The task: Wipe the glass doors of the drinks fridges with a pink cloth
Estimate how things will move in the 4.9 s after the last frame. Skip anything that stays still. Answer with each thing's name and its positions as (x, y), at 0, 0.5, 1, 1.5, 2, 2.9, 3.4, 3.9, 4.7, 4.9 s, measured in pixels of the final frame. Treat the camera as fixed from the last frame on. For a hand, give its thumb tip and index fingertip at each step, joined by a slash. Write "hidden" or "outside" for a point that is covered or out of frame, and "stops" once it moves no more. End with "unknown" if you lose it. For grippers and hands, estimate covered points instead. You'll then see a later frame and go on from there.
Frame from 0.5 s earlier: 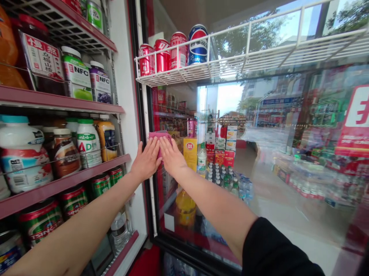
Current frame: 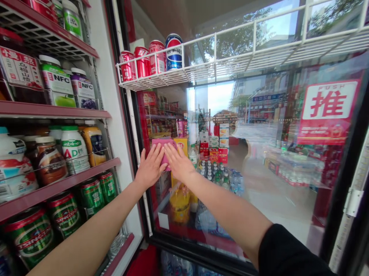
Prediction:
pink cloth: (164, 149) (189, 151) (218, 153) (253, 154) (292, 153) (316, 166) (276, 165) (240, 162) (189, 158) (185, 157)
left hand: (165, 164)/(165, 148) (189, 167)/(189, 151) (220, 170)/(219, 152) (254, 173)/(254, 152) (295, 176)/(299, 152) (310, 186)/(318, 166) (273, 185)/(277, 166) (238, 180)/(242, 163) (192, 171)/(190, 155) (189, 169)/(184, 154)
right hand: (168, 164)/(163, 149) (193, 168)/(189, 153) (223, 172)/(220, 154) (255, 175)/(253, 154) (292, 178)/(295, 154) (317, 187)/(315, 166) (281, 184)/(276, 167) (244, 179)/(239, 164) (194, 172)/(187, 159) (191, 173)/(183, 161)

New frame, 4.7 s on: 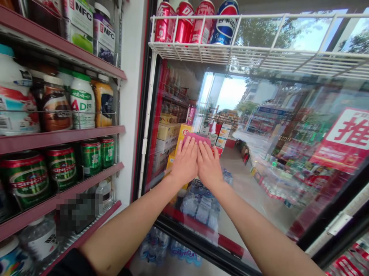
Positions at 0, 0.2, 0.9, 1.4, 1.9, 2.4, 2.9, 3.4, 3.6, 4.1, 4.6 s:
pink cloth: (197, 146) (193, 144) (189, 148) (168, 141) (154, 138) (178, 150) (176, 158) (154, 147) (169, 151) (212, 164) (247, 179)
left hand: (197, 159)/(198, 143) (193, 156)/(192, 140) (201, 158)/(190, 141) (183, 150)/(172, 134) (166, 144)/(153, 129) (192, 159)/(180, 142) (187, 172)/(185, 154) (168, 150)/(152, 138) (185, 156)/(169, 142) (229, 177)/(217, 156) (257, 197)/(265, 181)
right hand: (198, 160)/(195, 146) (195, 161)/(190, 147) (195, 208)/(197, 193) (189, 213)/(190, 200) (188, 219)/(185, 209) (196, 227)/(192, 218) (200, 233)/(195, 226) (195, 231)/(189, 221) (200, 229)/(193, 221) (216, 236)/(209, 228) (254, 232)/(245, 221)

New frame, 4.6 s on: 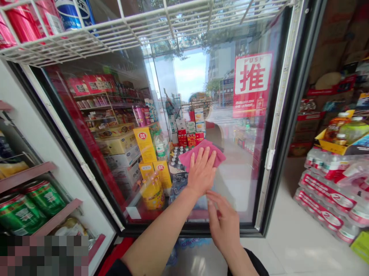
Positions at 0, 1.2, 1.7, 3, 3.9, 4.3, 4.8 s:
pink cloth: (202, 157) (176, 156) (229, 148) (247, 112) (210, 112) (171, 132) (226, 116)
left hand: (214, 169)/(215, 151) (151, 179)/(144, 170) (181, 181)/(174, 171) (185, 183)/(181, 175) (175, 175)/(167, 163) (165, 158)/(154, 143) (133, 167)/(123, 153)
right hand: (210, 202)/(203, 197) (166, 166)/(165, 150) (218, 155)/(226, 139) (235, 123)/(248, 101) (200, 121)/(211, 98) (166, 145)/(158, 126) (213, 125)/(230, 105)

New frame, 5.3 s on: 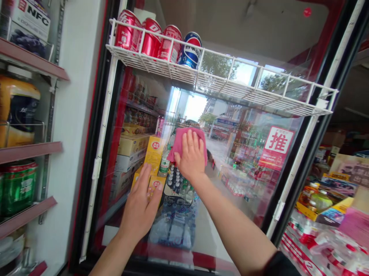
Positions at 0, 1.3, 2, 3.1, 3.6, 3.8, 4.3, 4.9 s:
pink cloth: (188, 146) (179, 146) (145, 149) (121, 166) (121, 190) (124, 182) (134, 130) (127, 187)
left hand: (160, 184)/(150, 165) (141, 180)/(131, 159) unknown
right hand: (175, 153)/(183, 134) (167, 152)/(174, 133) (136, 161)/(125, 142) (106, 173)/(107, 155) (109, 200)/(103, 184) (114, 194)/(103, 179) (119, 142)/(119, 120) (119, 199)/(104, 186)

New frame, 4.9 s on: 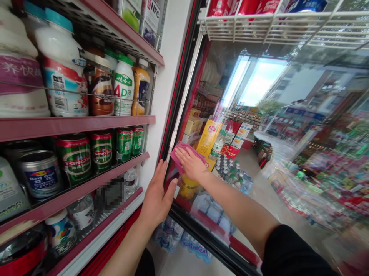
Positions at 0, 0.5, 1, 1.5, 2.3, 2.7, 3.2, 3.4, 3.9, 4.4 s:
pink cloth: (189, 158) (240, 126) (217, 174) (277, 146) (277, 196) outside (292, 215) (331, 203) outside outside
left hand: (176, 180)/(168, 161) (194, 181)/(186, 160) (211, 187)/(203, 165) (255, 173)/(255, 146) (259, 197)/(262, 173) (285, 204)/(292, 176) (283, 213)/(290, 186) (289, 213)/(295, 185) (302, 220)/(313, 191) (307, 221)/(321, 194)
right hand: (183, 165)/(174, 152) (224, 135)/(229, 114) (210, 180)/(204, 165) (257, 155)/(263, 133) (264, 200)/(259, 182) (338, 175)/outside (278, 217)/(276, 199) (306, 202)/(316, 183) (338, 192)/outside (344, 203)/outside

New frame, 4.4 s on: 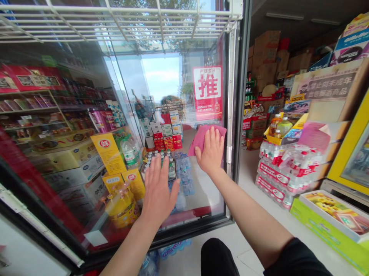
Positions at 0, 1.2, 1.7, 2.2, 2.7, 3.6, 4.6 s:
pink cloth: (208, 141) (211, 157) (211, 155) (208, 119) (153, 128) (200, 130) (80, 173)
left hand: (176, 179)/(168, 157) (181, 182)/(174, 161) (181, 180)/(174, 160) (155, 172)/(140, 153) (127, 180)/(104, 162) (116, 204)/(92, 187) (71, 211)/(30, 203)
right hand: (197, 147)/(205, 131) (202, 163)/(213, 150) (201, 160)/(212, 146) (197, 127)/(209, 108) (142, 137)/(141, 114) (190, 140)/(190, 121) (77, 189)/(47, 179)

